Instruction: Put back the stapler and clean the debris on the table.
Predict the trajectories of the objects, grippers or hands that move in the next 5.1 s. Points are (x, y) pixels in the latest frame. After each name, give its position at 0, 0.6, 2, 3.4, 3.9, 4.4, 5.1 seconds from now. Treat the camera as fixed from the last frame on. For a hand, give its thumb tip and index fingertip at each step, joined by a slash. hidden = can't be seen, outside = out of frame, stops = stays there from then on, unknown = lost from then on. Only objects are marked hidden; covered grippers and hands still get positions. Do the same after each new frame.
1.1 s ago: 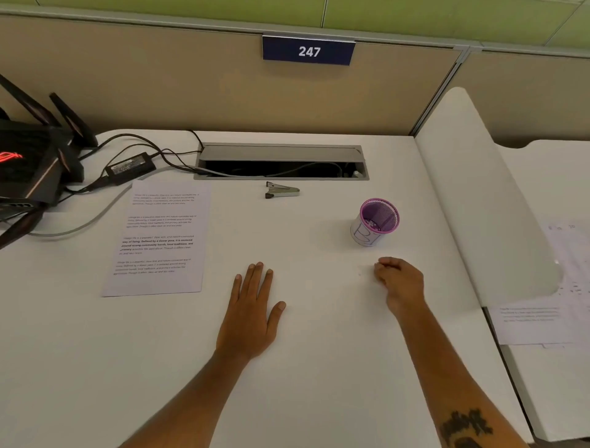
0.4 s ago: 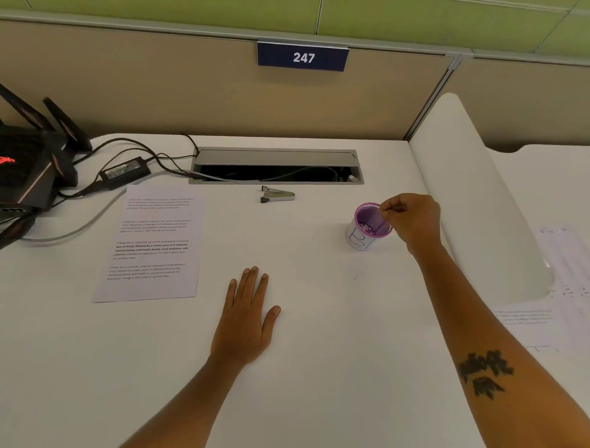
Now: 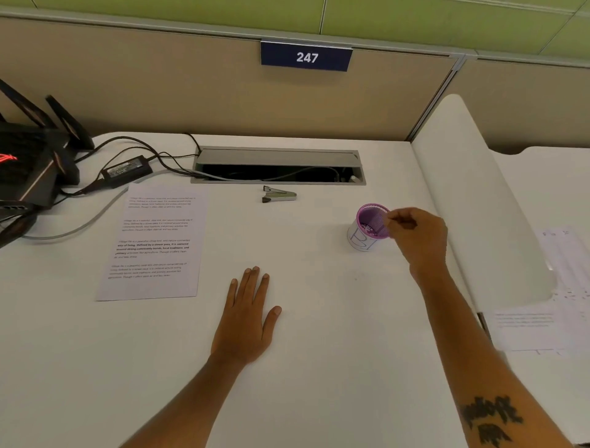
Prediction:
tiny staple scrap: (360, 270) (360, 270) (360, 270) (370, 240) (380, 216) hidden hidden
right hand: (389, 225)/(388, 220) (354, 294)/(363, 271) (348, 276)/(355, 272) (377, 242)/(376, 255) (390, 222)/(388, 226) (383, 236)/(384, 237) (354, 274)/(353, 275)

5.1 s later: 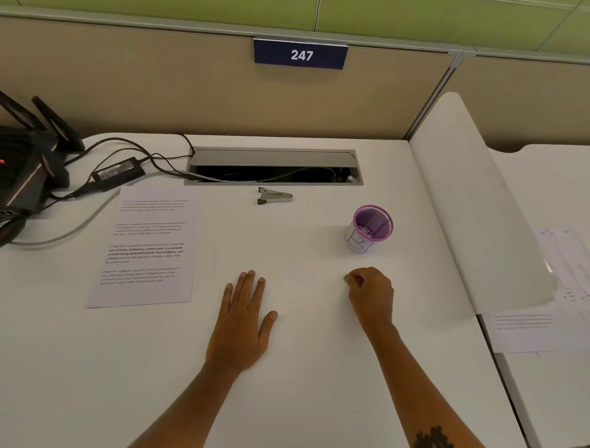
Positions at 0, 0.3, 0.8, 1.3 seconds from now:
tiny staple scrap: (346, 280) (347, 276) (362, 250) (379, 215)
right hand: (351, 277)/(351, 278) (357, 281)/(353, 284) (376, 262)/(369, 263) (388, 217)/(385, 221)

